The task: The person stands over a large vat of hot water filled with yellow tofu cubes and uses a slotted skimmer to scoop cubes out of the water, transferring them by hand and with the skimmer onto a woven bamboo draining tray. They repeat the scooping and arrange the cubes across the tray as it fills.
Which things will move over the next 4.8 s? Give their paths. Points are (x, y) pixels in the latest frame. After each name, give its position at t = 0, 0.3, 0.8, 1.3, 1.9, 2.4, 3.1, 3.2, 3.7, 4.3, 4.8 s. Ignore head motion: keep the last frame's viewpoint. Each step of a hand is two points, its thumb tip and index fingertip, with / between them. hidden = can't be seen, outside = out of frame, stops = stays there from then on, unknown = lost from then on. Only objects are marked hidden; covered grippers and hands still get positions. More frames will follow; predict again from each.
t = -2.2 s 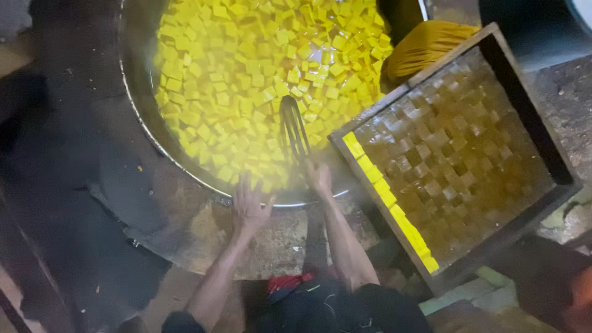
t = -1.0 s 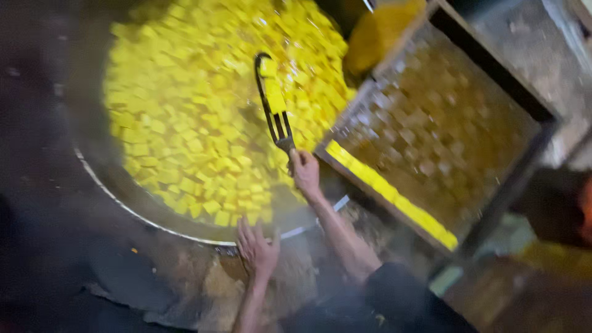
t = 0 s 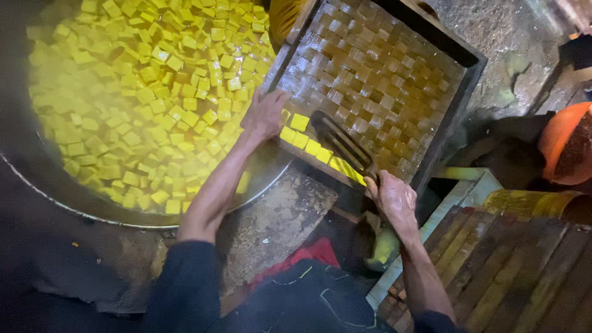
black slotted skimmer: (345, 148) (344, 143) (220, 134) (188, 102) (206, 111) (200, 88) (349, 140) (346, 139) (357, 150) (231, 114) (208, 122)
row of yellow tofu cubes: hidden hidden hidden (182, 78) (206, 99) (197, 71) (334, 128) (331, 129) (327, 140) (323, 133) (323, 133)
left hand: (282, 117)/(289, 91) (267, 139)/(278, 116) (206, 209)/(186, 197) (205, 209)/(183, 197) (210, 209)/(186, 195) (206, 211)/(186, 199) (212, 201)/(203, 193) (223, 188)/(215, 179) (320, 125)/(328, 105) (213, 191)/(198, 181) (213, 204)/(187, 192)
right hand: (366, 180)/(380, 182) (373, 174)/(385, 175) (237, 152)/(246, 162) (191, 118)/(202, 121) (221, 139)/(225, 144) (212, 118)/(219, 121) (383, 169)/(388, 163) (380, 168)/(387, 164) (384, 186)/(392, 181) (271, 158)/(272, 160) (215, 139)/(223, 138)

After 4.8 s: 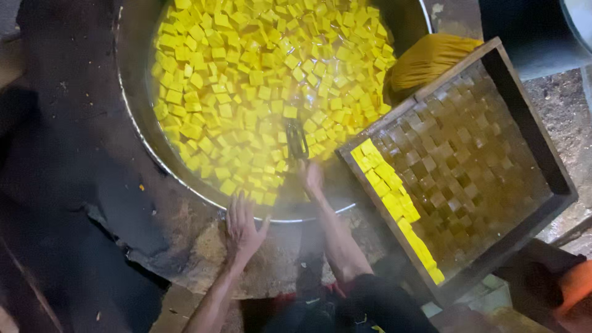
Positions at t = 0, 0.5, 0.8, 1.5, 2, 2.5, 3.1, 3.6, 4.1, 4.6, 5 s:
black slotted skimmer: (296, 137) (291, 110) (298, 112) (286, 114) (369, 163) (454, 260) (446, 270) (305, 143) (307, 113) (437, 239) (458, 320)
row of yellow tofu cubes: hidden (291, 86) (298, 87) (277, 98) (362, 139) (418, 234) (417, 243) (424, 245) stops
yellow tofu cube: hidden hidden hidden hidden hidden hidden hidden hidden (305, 84) (441, 201) (452, 272)
left hand: (269, 216)/(250, 194) (269, 220)/(253, 201) (268, 220)/(254, 202) (267, 220)/(250, 197) (249, 213)/(236, 202) (336, 225)/(338, 212) (402, 257)/(422, 246) (274, 215)/(265, 196) (277, 218)/(263, 201) (264, 217)/(259, 205) (418, 262)/(420, 245)
right hand: (296, 155)/(301, 156) (291, 127)/(294, 130) (300, 151)/(301, 152) (294, 134)/(302, 140) (384, 227)/(385, 222) (464, 305)/(474, 306) (459, 319)/(468, 321) (321, 176)/(319, 183) (308, 148)/(309, 151) (427, 297)/(420, 292) outside

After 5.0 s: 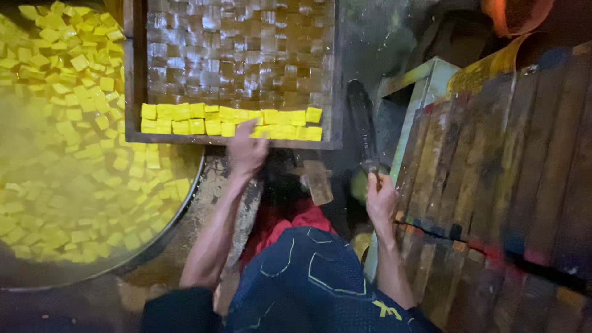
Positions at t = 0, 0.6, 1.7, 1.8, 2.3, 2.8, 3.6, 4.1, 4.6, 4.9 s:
black slotted skimmer: (364, 130) (297, 86) (111, 150) (114, 150) (120, 143) (140, 141) (82, 138) (92, 103) (224, 68) (200, 72)
row of yellow tofu cubes: hidden hidden (81, 143) (95, 143) (128, 142) (147, 143) (72, 135) (73, 94) (214, 61) (188, 68)
left hand: (266, 131)/(256, 117) (242, 134)/(239, 117) (166, 215)/(147, 217) (171, 213)/(150, 216) (170, 214)/(148, 216) (165, 216)/(145, 216) (164, 215)/(143, 216) (145, 217)/(128, 216) (146, 166)/(126, 162) (152, 142)/(135, 135)
right hand: (373, 174)/(375, 178) (322, 135)/(322, 143) (149, 162)/(160, 159) (151, 163)/(161, 157) (156, 154)/(165, 146) (172, 154)/(184, 150) (107, 143)/(120, 142) (159, 119)/(166, 114) (270, 87)/(278, 83) (246, 84)/(255, 80)

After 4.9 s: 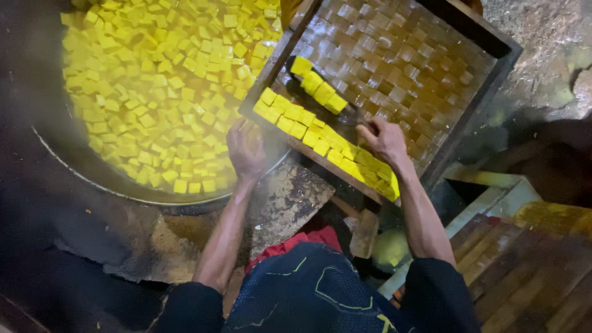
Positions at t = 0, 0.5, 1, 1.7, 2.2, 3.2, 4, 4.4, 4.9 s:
black slotted skimmer: (327, 96) (363, 114) (362, 121) (220, 96) (197, 81) (217, 63) (370, 130) (383, 150) (228, 111)
row of yellow tofu cubes: (318, 86) (302, 99) (294, 89) stops
row of yellow tofu cubes: hidden hidden hidden hidden (171, 53) (209, 40) (343, 123) (343, 130) (341, 121)
left hand: (259, 135)/(250, 123) (291, 85)/(296, 69) (230, 149)/(227, 131) (220, 181)/(199, 171) (224, 185)/(205, 175) (213, 187)/(199, 177) (240, 138)/(236, 127) (331, 122)/(332, 109) (201, 186)/(185, 173)
right hand: (359, 129)/(367, 127) (386, 150)/(401, 146) (386, 159)/(402, 156) (227, 108)/(242, 109) (217, 117)/(229, 116) (216, 98)/(224, 100) (394, 169)/(405, 166) (407, 191)/(418, 186) (253, 137)/(260, 148)

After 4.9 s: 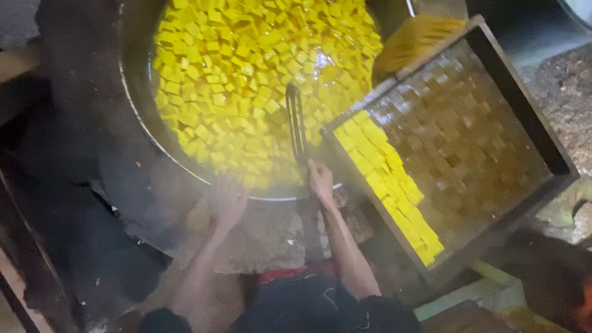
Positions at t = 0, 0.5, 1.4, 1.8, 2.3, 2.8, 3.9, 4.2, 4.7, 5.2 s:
black slotted skimmer: (297, 128) (302, 127) (281, 82) (294, 112) (290, 87) (296, 76) (483, 249) (474, 266) (377, 154) (283, 136)
row of yellow tofu cubes: hidden hidden (282, 68) (296, 107) (292, 73) (299, 53) (446, 234) (435, 230) (438, 224) (438, 224)
left hand: (246, 187)/(237, 169) (252, 197)/(235, 174) (253, 199)/(235, 174) (253, 202)/(236, 177) (251, 204)/(233, 182) (243, 202)/(227, 182) (437, 218)/(450, 200) (423, 229)/(439, 218) (254, 184)/(244, 168) (259, 188)/(242, 170)
right hand: (311, 160)/(310, 172) (304, 149)/(313, 153) (283, 107)/(289, 112) (296, 140)/(295, 152) (288, 106)/(293, 115) (295, 119)/(291, 124) (488, 298)/(504, 307) (483, 316)/(498, 322) (382, 215)/(384, 211) (290, 151)/(294, 161)

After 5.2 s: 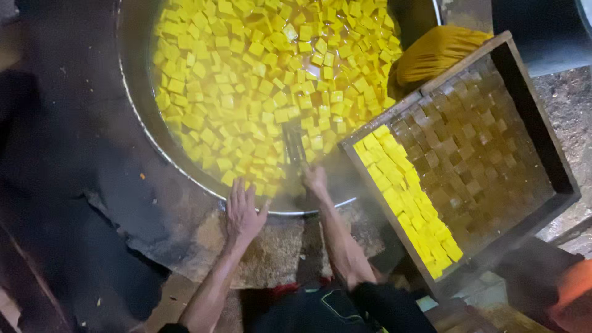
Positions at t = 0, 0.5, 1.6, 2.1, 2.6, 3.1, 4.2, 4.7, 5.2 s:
black slotted skimmer: (294, 143) (303, 124) (316, 132) (304, 124) (311, 73) (420, 162) (436, 155) (299, 142) (305, 125)
row of yellow tofu cubes: hidden (303, 107) (316, 119) (299, 108) (311, 54) (421, 151) (411, 154) stops
left hand: (269, 200)/(251, 180) (270, 207)/(256, 192) (268, 206)/(253, 189) (267, 208)/(253, 191) (265, 207)/(252, 191) (264, 187)/(259, 176) (334, 189)/(336, 175) (259, 207)/(242, 188) (263, 213)/(244, 191)
right hand: (301, 160)/(304, 169) (309, 153)/(314, 153) (316, 158)/(321, 162) (313, 146)/(318, 149) (312, 123)/(312, 122) (436, 206)/(442, 204) (415, 216)/(418, 208) (321, 178)/(323, 180) (318, 151)/(327, 150)

